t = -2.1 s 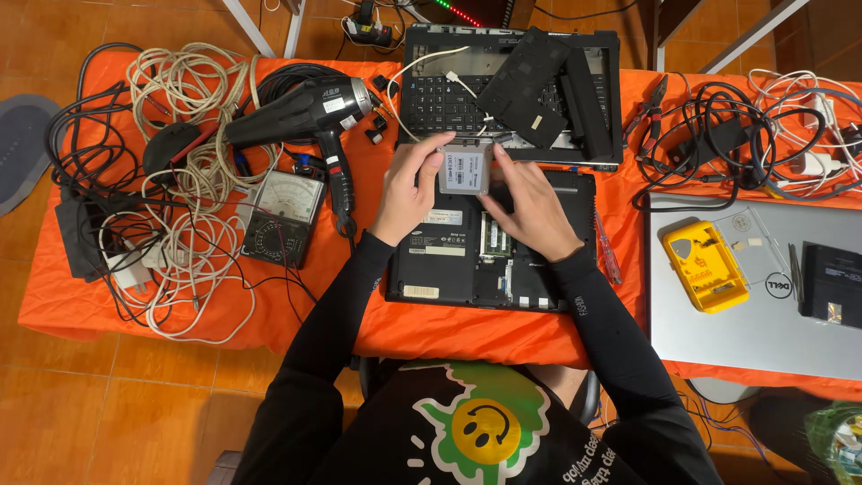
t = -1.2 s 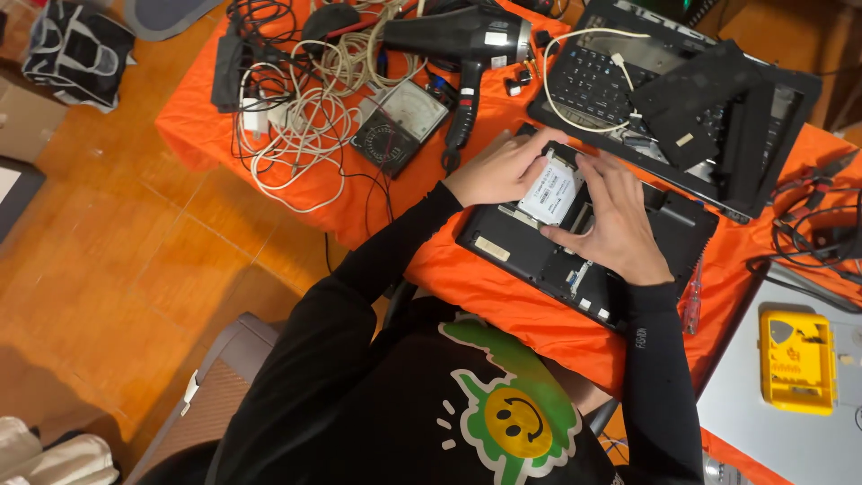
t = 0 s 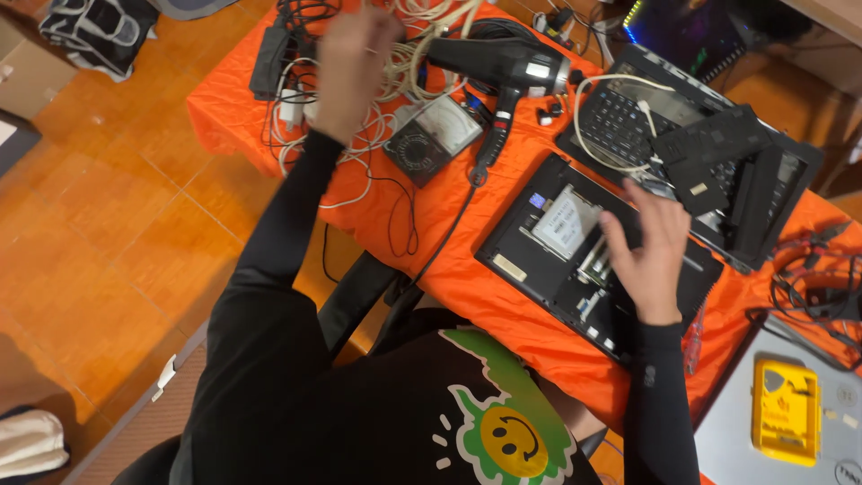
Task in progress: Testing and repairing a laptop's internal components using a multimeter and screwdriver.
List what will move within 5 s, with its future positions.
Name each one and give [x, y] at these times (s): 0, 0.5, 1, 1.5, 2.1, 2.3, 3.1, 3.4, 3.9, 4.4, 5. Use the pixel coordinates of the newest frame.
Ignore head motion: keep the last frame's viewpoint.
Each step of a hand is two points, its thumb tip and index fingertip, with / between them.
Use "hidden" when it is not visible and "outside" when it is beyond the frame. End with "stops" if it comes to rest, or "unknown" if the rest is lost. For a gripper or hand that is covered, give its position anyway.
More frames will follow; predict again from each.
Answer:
red multimeter probe: [391, 32] [581, 213] [668, 216] [692, 221] [686, 242] [679, 245] [668, 249] [660, 257] stops
black multimeter probe: hidden hidden hidden [403, 61] [642, 167] [637, 174] [637, 183] stops
left hand: [396, 31]/[388, 25] [512, 232]/[523, 206] [345, 73]/[347, 66] [414, 63]/[415, 48] [653, 164]/[652, 170] [647, 176]/[642, 180] [645, 189]/[641, 193] [648, 197]/[643, 197] [642, 193]/[640, 193] stops
right hand: [602, 215]/[630, 181] [562, 211]/[566, 206] [650, 215]/[651, 209] [682, 214]/[687, 190] [687, 240]/[663, 238] [682, 238]/[659, 237] [660, 240]/[644, 237] [651, 246]/[640, 243] stops

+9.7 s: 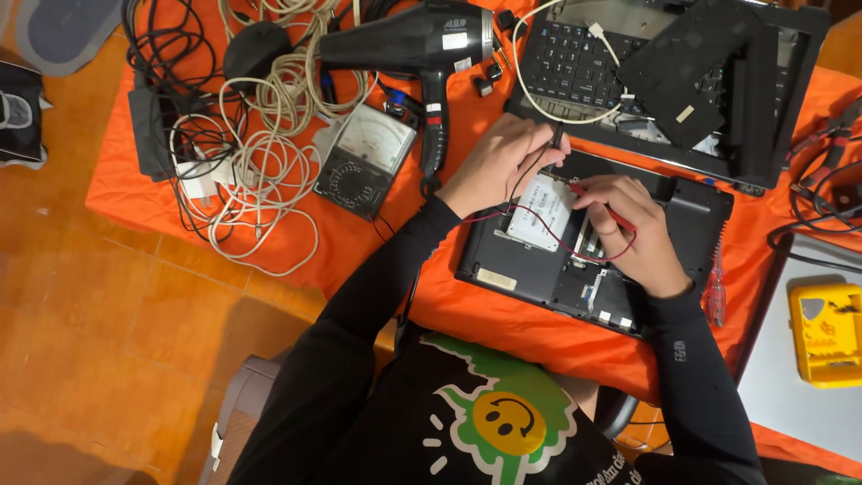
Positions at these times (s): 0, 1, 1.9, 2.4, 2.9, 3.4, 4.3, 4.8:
black multimeter probe: [556, 140] [552, 135] [543, 134] [540, 132] [543, 133] [544, 132] stops
left hand: [561, 155]/[559, 148] [559, 150]/[555, 144] [551, 147]/[543, 143] [548, 146]/[544, 139] [549, 148]/[539, 146] [550, 148]/[543, 143] [552, 150]/[548, 147] [553, 156]/[550, 151]

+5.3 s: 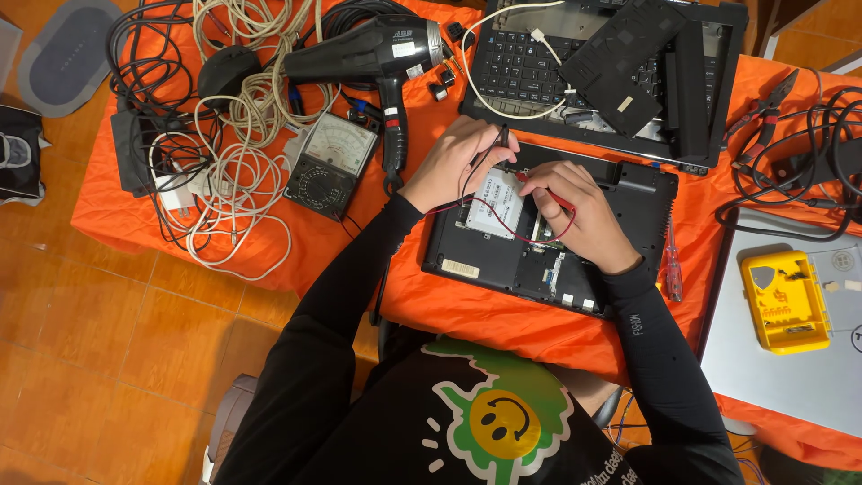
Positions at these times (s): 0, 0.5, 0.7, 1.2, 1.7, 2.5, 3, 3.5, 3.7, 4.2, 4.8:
right hand: [534, 194]/[526, 193] [539, 192]/[532, 194] [546, 189]/[536, 192] [544, 175]/[532, 180] [533, 188]/[526, 188] [542, 178]/[531, 183] [541, 180]/[530, 185] [534, 181]/[526, 186] stops

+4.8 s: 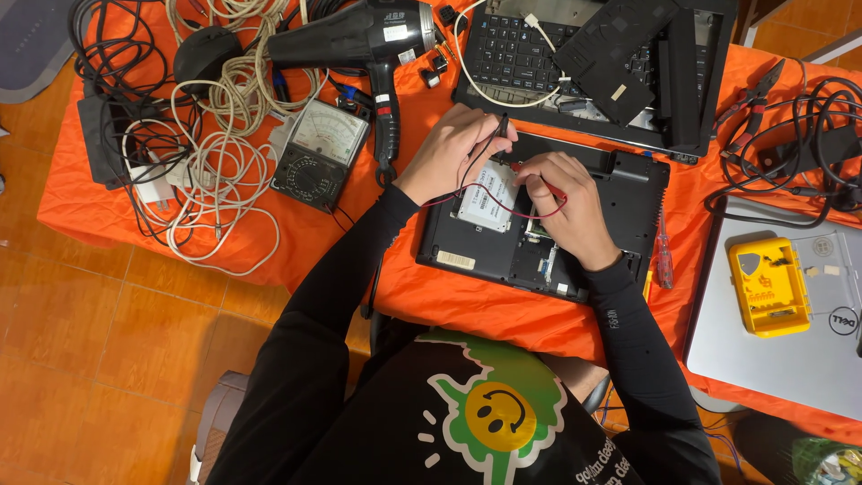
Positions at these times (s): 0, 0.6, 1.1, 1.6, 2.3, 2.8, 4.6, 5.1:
red multimeter probe: [544, 183] [546, 183] [545, 184] [546, 183] [548, 187] [555, 169] [472, 135] [472, 134]
black multimeter probe: [504, 128] [503, 127] [499, 126] [501, 125] [494, 124] [518, 146] [465, 156] [460, 156]
left hand: [510, 142]/[508, 138] [510, 141]/[507, 137] [508, 139]/[505, 135] [506, 137]/[504, 135] [502, 137]/[497, 132] [519, 158]/[537, 127] [487, 149]/[489, 135] [483, 148]/[485, 137]
right hand: [531, 176]/[522, 181] [532, 175]/[525, 181] [531, 177]/[526, 183] [531, 177]/[526, 181] [532, 180]/[528, 182] [539, 170]/[542, 136] unknown

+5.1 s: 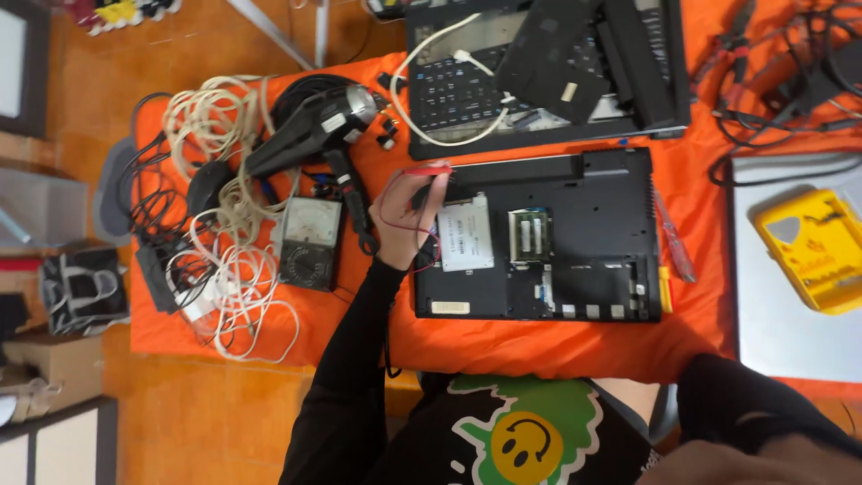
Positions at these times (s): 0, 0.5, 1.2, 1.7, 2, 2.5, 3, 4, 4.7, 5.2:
red multimeter probe: [427, 171] [422, 173] [423, 168] [472, 220] [555, 163] [508, 178] [497, 186] [502, 191] [501, 195] [498, 198]
black multimeter probe: [422, 194] [417, 195] [421, 188] [431, 174] [437, 166] [428, 168] [427, 170] [442, 167] stops
left hand: [442, 180]/[440, 170] [438, 176]/[434, 162] [442, 174]/[438, 157] [481, 209]/[480, 197] [439, 164]/[445, 145] [417, 153]/[428, 150] [432, 165]/[426, 152] [450, 169]/[449, 171] stops

